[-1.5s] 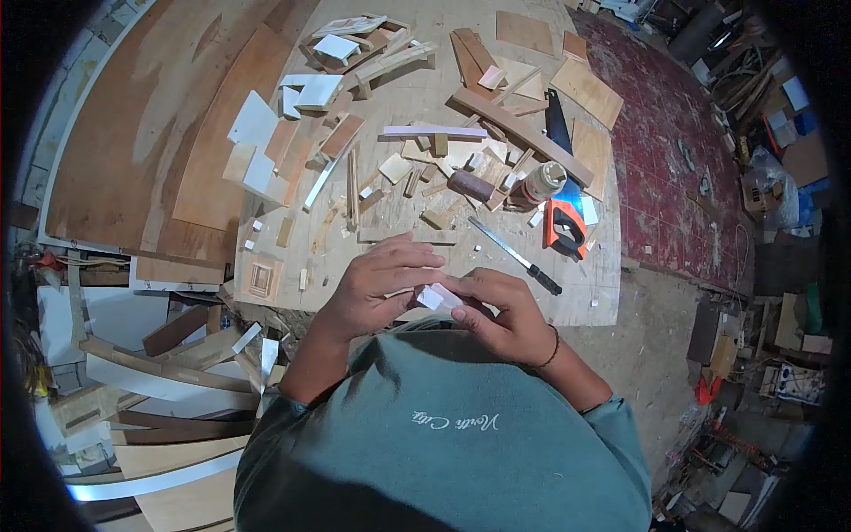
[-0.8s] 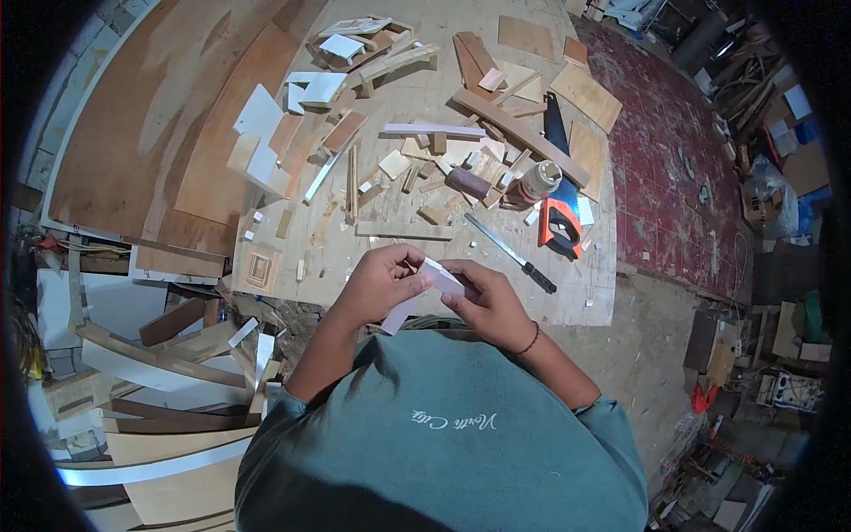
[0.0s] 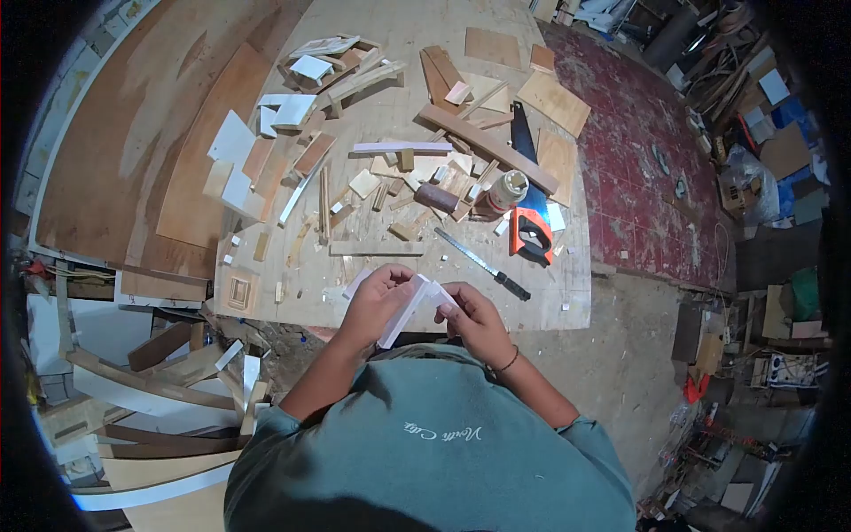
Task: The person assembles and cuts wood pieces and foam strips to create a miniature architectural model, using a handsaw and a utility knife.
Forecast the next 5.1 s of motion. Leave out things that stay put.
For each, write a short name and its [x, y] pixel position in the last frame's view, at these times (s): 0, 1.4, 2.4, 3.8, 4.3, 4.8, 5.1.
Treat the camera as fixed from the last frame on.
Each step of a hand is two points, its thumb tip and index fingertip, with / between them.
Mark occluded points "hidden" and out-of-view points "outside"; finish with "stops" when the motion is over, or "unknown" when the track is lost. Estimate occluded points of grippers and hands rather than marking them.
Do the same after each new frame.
long pale pink foam strip: [403, 313] [390, 280] [378, 264] [409, 263] [443, 270] [435, 278] [435, 278]
short notched pink foam piece: [443, 297] [426, 300] [398, 272] [447, 255] [473, 284] [464, 301] [419, 350]
left hand: [412, 285]/[415, 276] [400, 293]/[413, 265] [376, 269]/[385, 250] [424, 251]/[427, 245] [452, 278]/[448, 261] [471, 314]/[468, 308] [434, 355]/[431, 353]
right hand: [442, 306]/[435, 297] [422, 319]/[417, 282] [400, 290]/[394, 260] [448, 263]/[448, 252] [476, 284]/[479, 269] [535, 210]/[540, 198] [531, 189]/[534, 183]

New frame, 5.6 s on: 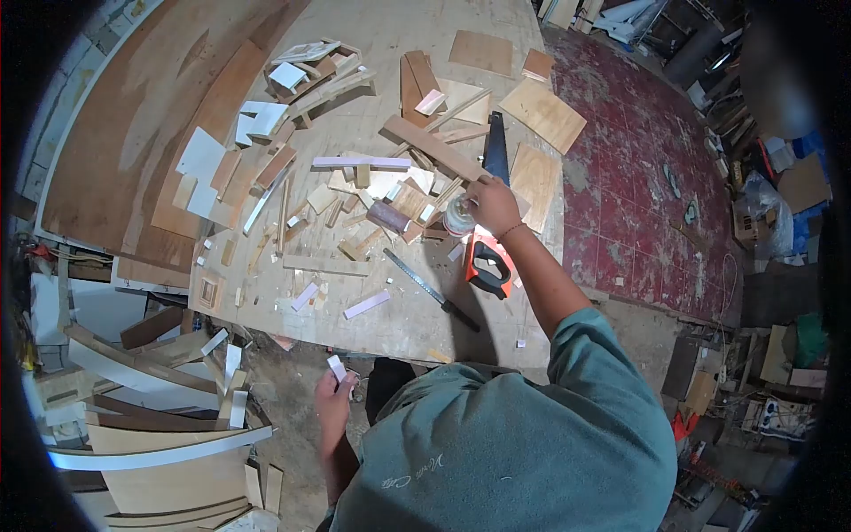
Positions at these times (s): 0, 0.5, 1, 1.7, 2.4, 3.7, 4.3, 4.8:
short notched pink foam piece: [338, 368] [342, 362] [350, 352] [355, 351] [294, 369] [323, 349] [323, 343] [331, 352]
glue-coated applicator stick: [464, 205] [467, 206] [505, 191] [488, 328] [389, 361] [418, 352] [424, 355] [419, 365]
left hand: [349, 376]/[348, 375] [353, 370]/[352, 366] [358, 361]/[355, 350] [361, 366]/[357, 338] [309, 381]/[308, 350] [326, 366]/[334, 339] [328, 359]/[334, 331] [336, 365]/[342, 337]
right hand: [471, 203]/[472, 198] [474, 201]/[476, 198] [530, 183]/[532, 182] [575, 318]/[568, 305] [469, 372]/[467, 361] [474, 375]/[479, 366] [489, 375]/[490, 368] [483, 386]/[487, 376]

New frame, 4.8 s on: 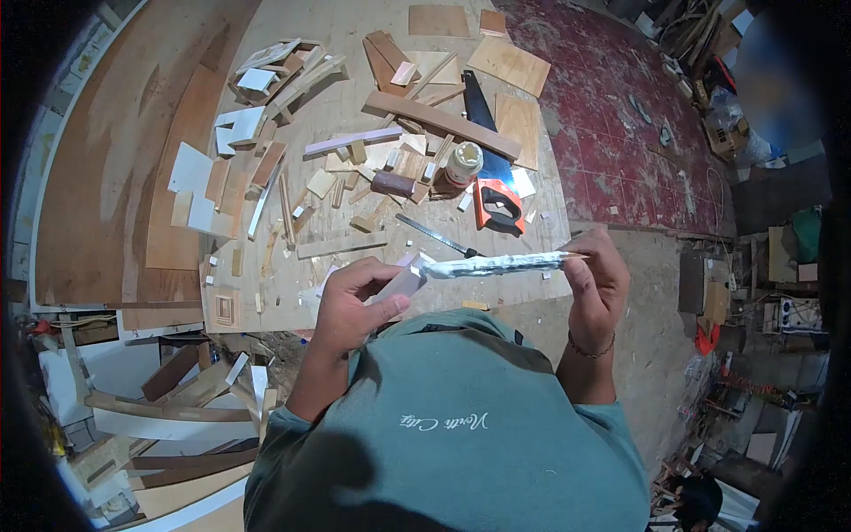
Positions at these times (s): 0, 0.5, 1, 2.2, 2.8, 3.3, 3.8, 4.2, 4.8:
short notched pink foam piece: [404, 285] [411, 289] [402, 264] [410, 290] stops
short notched pink foam piece: [327, 279] [327, 279] [327, 279] [327, 279] [365, 255] [434, 248] [438, 252] [433, 251] [432, 258]
glue-coated applicator stick: [499, 265] [504, 257] [535, 217] [520, 164] [528, 183] [525, 226] [506, 216] [495, 216] [521, 212]
left hand: [407, 304]/[406, 274] [411, 308]/[413, 279] [401, 288]/[398, 265] [366, 279]/[348, 270] [359, 252]/[370, 241] [422, 250]/[444, 227] [420, 249]/[448, 228] [414, 243]/[439, 231] [412, 255]/[440, 243]
right hand: [565, 261]/[561, 257] [569, 256]/[565, 252] [587, 227]/[580, 229] [556, 168]/[552, 170] [585, 183]/[575, 182] [589, 215]/[576, 209] [571, 209]/[555, 204] [557, 216]/[543, 212] [583, 229]/[571, 219]

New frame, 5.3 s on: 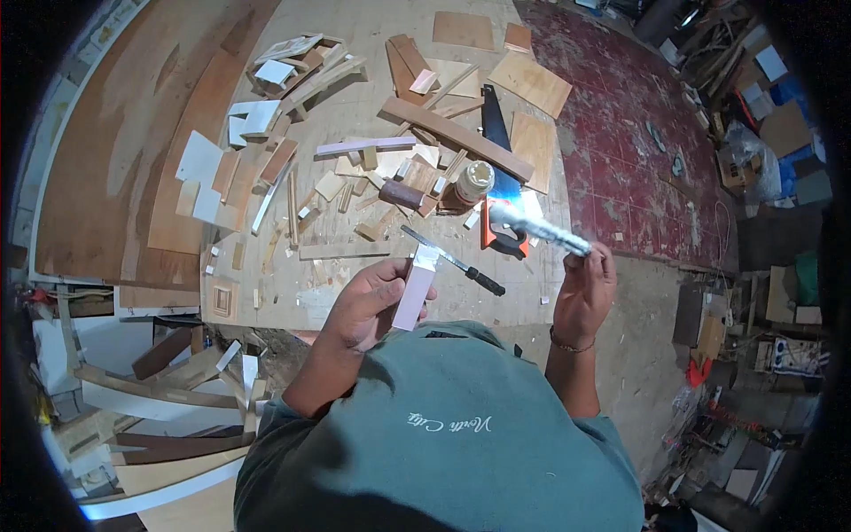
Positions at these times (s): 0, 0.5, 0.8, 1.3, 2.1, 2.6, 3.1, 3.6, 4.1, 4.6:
long pale pink foam strip: hidden hidden hidden hidden hidden [376, 285] [387, 268] [391, 274] [377, 294] [380, 296]
short notched pink foam piece: [415, 290] [418, 305] [424, 306] [420, 301] [290, 320] [278, 315] [305, 278] [306, 277] [295, 290] [300, 297]
glue-coated applicator stick: [541, 230] [510, 253] [508, 256] [543, 222] [473, 179] hidden hidden hidden hidden hidden
left hand: [397, 281]/[425, 269] [400, 292]/[428, 284] [403, 292]/[433, 284] [402, 293]/[426, 280] [281, 318]/[298, 305] [282, 314]/[294, 300] [312, 291]/[329, 278] [324, 289]/[335, 267] [318, 301]/[322, 272] [323, 308]/[329, 278]
right hand: [595, 254]/[584, 244] [570, 259]/[558, 254] [567, 269]/[557, 260] [594, 249]/[585, 240] [467, 183]/[477, 166] [384, 286]/[382, 275] [377, 264]/[363, 270] [372, 283]/[373, 260] [365, 293]/[356, 271] [366, 299]/[360, 276]

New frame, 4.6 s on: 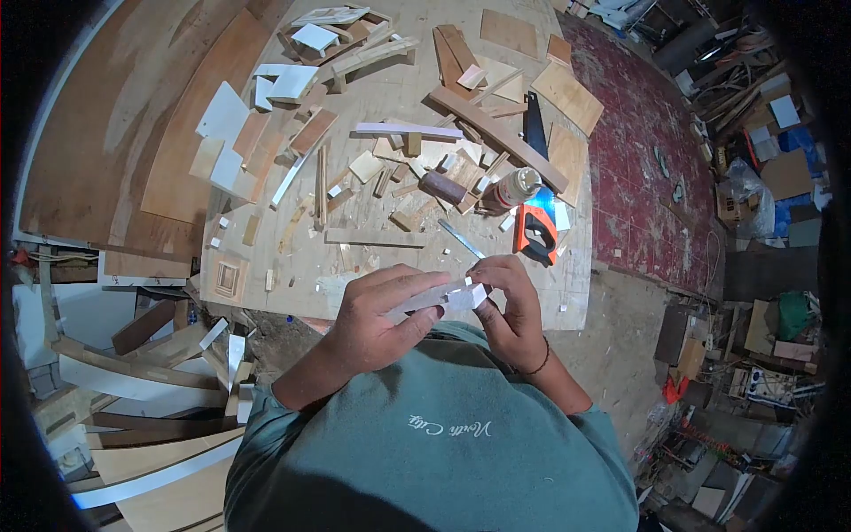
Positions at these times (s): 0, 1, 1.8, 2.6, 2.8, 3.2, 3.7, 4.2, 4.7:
long pale pink foam strip: [467, 298] [462, 306] [463, 324] [451, 288] [441, 285] [443, 283] [409, 252] [383, 249] [386, 264]
short notched pink foam piece: [448, 304] [448, 304] [448, 304] [448, 304] [448, 304] [448, 304] [448, 304] [447, 296] [486, 296]
short notched pink foam piece: [423, 299] [427, 308] [441, 321] [411, 288] [399, 283] [401, 284] [371, 281] [374, 301] [394, 326]
left hand: [434, 311]/[442, 277] [454, 323]/[451, 283] [450, 337]/[453, 302] [443, 306]/[440, 275] [433, 300]/[425, 268] [430, 298]/[421, 269] [374, 255]/[377, 249] [348, 269]/[370, 267] [359, 297]/[388, 288]
right hand: [469, 302]/[472, 278] [468, 309]/[467, 284] [467, 328]/[465, 300] [457, 313]/[462, 269] [456, 307]/[457, 282] [464, 298]/[465, 282] [497, 253]/[500, 252] [436, 306]/[450, 307] [468, 300]/[483, 292]

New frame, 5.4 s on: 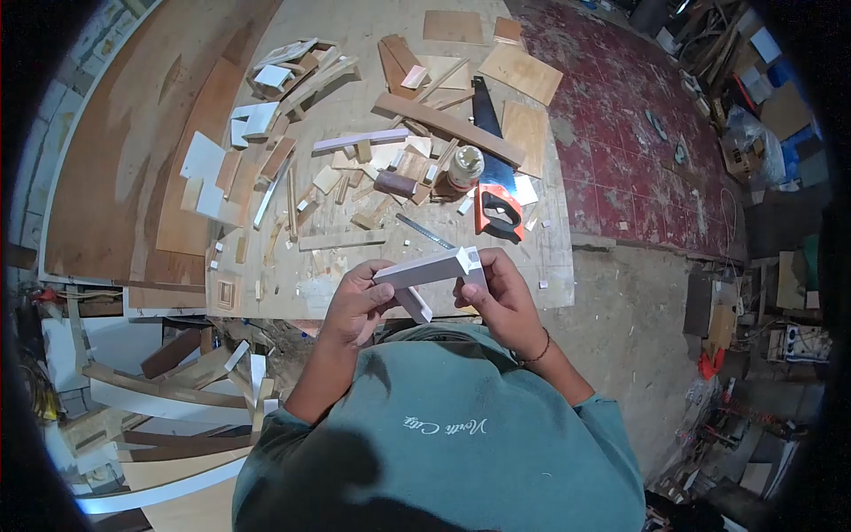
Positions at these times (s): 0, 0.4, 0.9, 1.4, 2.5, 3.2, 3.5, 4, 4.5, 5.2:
long pale pink foam strip: [422, 270] [474, 266] [513, 260] [511, 263] [512, 277] [510, 288] [504, 287] [494, 287] [491, 296] [483, 288]
short notched pink foam piece: [473, 269] [551, 265] [597, 247] [588, 230] [569, 234] [565, 248] [563, 258] [551, 264] [545, 266] [536, 269]
short notched pink foam piece: [414, 305] [455, 292] [467, 251] [464, 249] [466, 265] [462, 277] [460, 288] [453, 293] [450, 300] hidden
left hand: [387, 286]/[397, 268] [438, 283]/[438, 259] [477, 277]/[476, 245] [475, 277]/[470, 246] [470, 287]/[471, 263] [468, 297]/[468, 276] [468, 302]/[463, 277] [468, 313]/[457, 286] [466, 322]/[457, 302] [457, 309]/[448, 290]
right hand: [463, 288]/[463, 267] [509, 285]/[513, 263] [548, 281]/[551, 247] [544, 267]/[547, 236] [547, 276]/[542, 253] [546, 285]/[539, 265] [534, 285]/[530, 260] [521, 294]/[523, 266] [520, 302]/[519, 277] [511, 291]/[507, 264]

